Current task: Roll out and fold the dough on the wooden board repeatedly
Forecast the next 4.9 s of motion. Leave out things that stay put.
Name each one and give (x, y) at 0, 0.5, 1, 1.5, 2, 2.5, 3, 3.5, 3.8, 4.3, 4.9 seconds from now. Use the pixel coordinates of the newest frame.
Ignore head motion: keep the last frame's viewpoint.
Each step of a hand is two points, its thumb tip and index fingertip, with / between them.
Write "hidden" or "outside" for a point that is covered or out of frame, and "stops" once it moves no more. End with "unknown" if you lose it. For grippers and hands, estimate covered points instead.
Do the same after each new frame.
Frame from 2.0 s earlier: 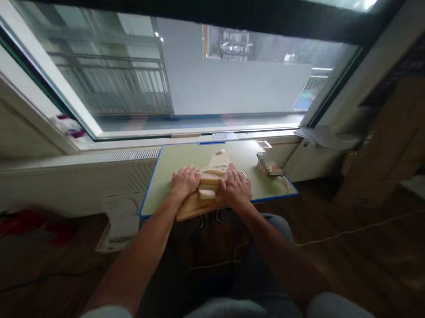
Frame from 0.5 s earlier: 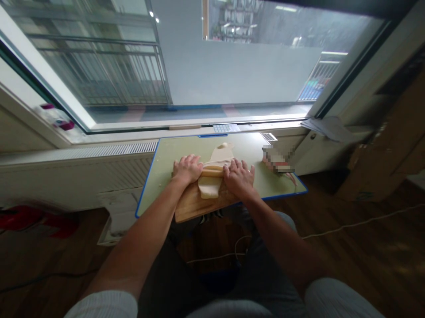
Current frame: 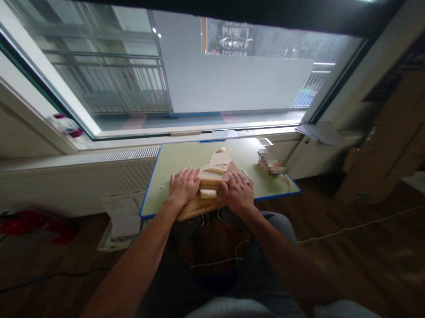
wooden rolling pin: (210, 185) (211, 178) (213, 174) (212, 176) (211, 183) (212, 179) (213, 173) (212, 174) (211, 178) (211, 180) (211, 172)
left hand: (198, 175)/(197, 169) (200, 165)/(199, 157) (203, 158)/(202, 156) (205, 163)/(201, 158) (201, 173)/(199, 169) (203, 166)/(200, 162) (202, 155)/(199, 155) (204, 158)/(201, 158) (203, 163)/(200, 162) (202, 170)/(199, 167) (200, 153)/(197, 154)
right hand: (224, 181)/(229, 174) (220, 168)/(227, 158) (222, 157)/(231, 153) (222, 164)/(231, 157) (222, 175)/(231, 169) (221, 168)/(230, 162) (219, 156)/(229, 155) (219, 159)/(229, 156) (221, 165)/(230, 161) (221, 172)/(230, 165) (217, 156)/(227, 155)

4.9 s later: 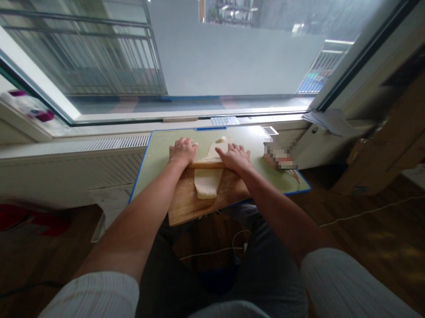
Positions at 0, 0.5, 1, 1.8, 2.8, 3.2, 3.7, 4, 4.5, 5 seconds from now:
wooden rolling pin: (209, 165) (210, 167) (209, 177) (208, 169) (209, 175) (210, 184) (208, 174) (208, 169) (208, 171) (210, 183)
left hand: (196, 144)/(193, 144) (198, 151)/(197, 149) (198, 166)/(195, 159) (202, 150)/(194, 144) (199, 163)/(196, 157) (197, 178)/(193, 166) (198, 164)/(195, 158) (199, 156)/(195, 151) (199, 159)/(196, 154) (197, 177)/(195, 167)
right hand: (217, 147)/(228, 145) (217, 152)/(228, 148) (220, 171)/(231, 162) (216, 156)/(224, 150) (221, 170)/(230, 160) (223, 188)/(231, 173) (220, 167)/(228, 158) (217, 158)/(227, 151) (218, 161)/(227, 153) (223, 186)/(228, 172)

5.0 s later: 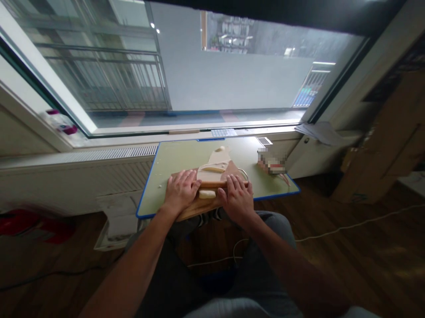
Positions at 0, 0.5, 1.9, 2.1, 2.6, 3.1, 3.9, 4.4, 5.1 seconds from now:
wooden rolling pin: (210, 185) (209, 178) (211, 182) (210, 175) (211, 172) (211, 173) (210, 185) (209, 179) (219, 182)
left hand: (199, 180)/(197, 172) (200, 167)/(199, 164) (199, 175)/(198, 169) (201, 171)/(199, 167) (204, 156)/(201, 155) (203, 161)/(201, 159) (196, 182)/(197, 173) (199, 170)/(200, 166) unknown
right hand: (221, 188)/(226, 176) (220, 173)/(225, 166) (220, 186)/(225, 174) (220, 180)/(226, 171) (218, 162)/(225, 158) (219, 165)/(226, 160) (222, 192)/(225, 179) (220, 175)/(224, 168) (237, 189)/(236, 184)

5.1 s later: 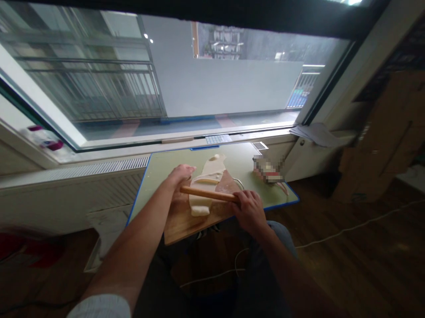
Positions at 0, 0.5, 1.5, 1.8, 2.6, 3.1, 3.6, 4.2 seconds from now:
wooden rolling pin: (214, 195) (233, 165) (216, 136) (211, 137) (229, 146) (241, 125) (236, 85) (237, 86)
sheet of pale dough: (206, 184) (207, 184) (202, 184) (201, 184) (205, 179) (207, 180) (208, 168) (210, 166)
right hand: (233, 202)/(232, 196) (236, 179)/(239, 180) (209, 157)/(211, 156) (202, 156)/(208, 155) (217, 149)/(221, 159) (221, 149)/(229, 148) (220, 121)/(227, 117) (220, 122)/(226, 118)

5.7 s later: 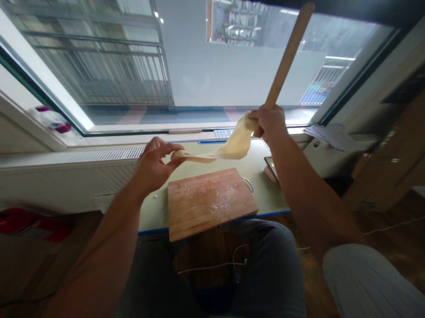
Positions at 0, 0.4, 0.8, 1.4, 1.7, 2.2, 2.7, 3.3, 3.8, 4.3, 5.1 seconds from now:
wooden rolling pin: (283, 71) (257, 142) (258, 171) (235, 184) (219, 179) (200, 187) (201, 181) (205, 187) (206, 190) (202, 182) (208, 190)
sheet of pale dough: (221, 153) (192, 179) (196, 175) (199, 182) stops
left hand: (186, 159)/(182, 151) (155, 161)/(151, 149) (174, 137)/(164, 130) (178, 154)/(178, 146) (211, 197)/(211, 185) (189, 187)/(190, 184) (191, 169)/(188, 162) (190, 178)/(189, 169) (190, 184)/(189, 172) (192, 165)/(187, 160) (194, 183)/(193, 171)
right hand: (249, 116)/(259, 111) (235, 166)/(242, 166) (230, 196)/(241, 198) (219, 214)/(230, 215) (226, 198)/(234, 200) (223, 194)/(220, 188) (211, 177)/(213, 173) (218, 178)/(219, 175) (219, 182)/(222, 174) (214, 168)/(218, 158) (222, 182)/(222, 175)

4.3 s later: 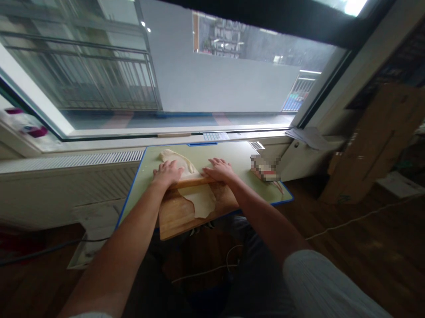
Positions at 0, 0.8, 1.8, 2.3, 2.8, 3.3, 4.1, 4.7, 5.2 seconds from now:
wooden rolling pin: (193, 182) (199, 189) (199, 191) (201, 206) (199, 191) (200, 195) (198, 192) (193, 181) (192, 187)
left hand: (183, 166)/(177, 161) (184, 182)/(183, 172) (189, 179)/(184, 171) (187, 200)/(183, 186) (188, 179)/(183, 170) (188, 186)/(186, 176) (186, 182)/(183, 172) (182, 166)/(179, 165) (181, 182)/(178, 173)
right hand: (204, 168)/(208, 159) (212, 180)/(212, 174) (210, 180)/(214, 170) (213, 199)/(220, 185) (208, 176)/(215, 168) (212, 185)/(216, 175) (206, 179)/(214, 170) (198, 156)/(206, 158) (199, 176)/(201, 168)

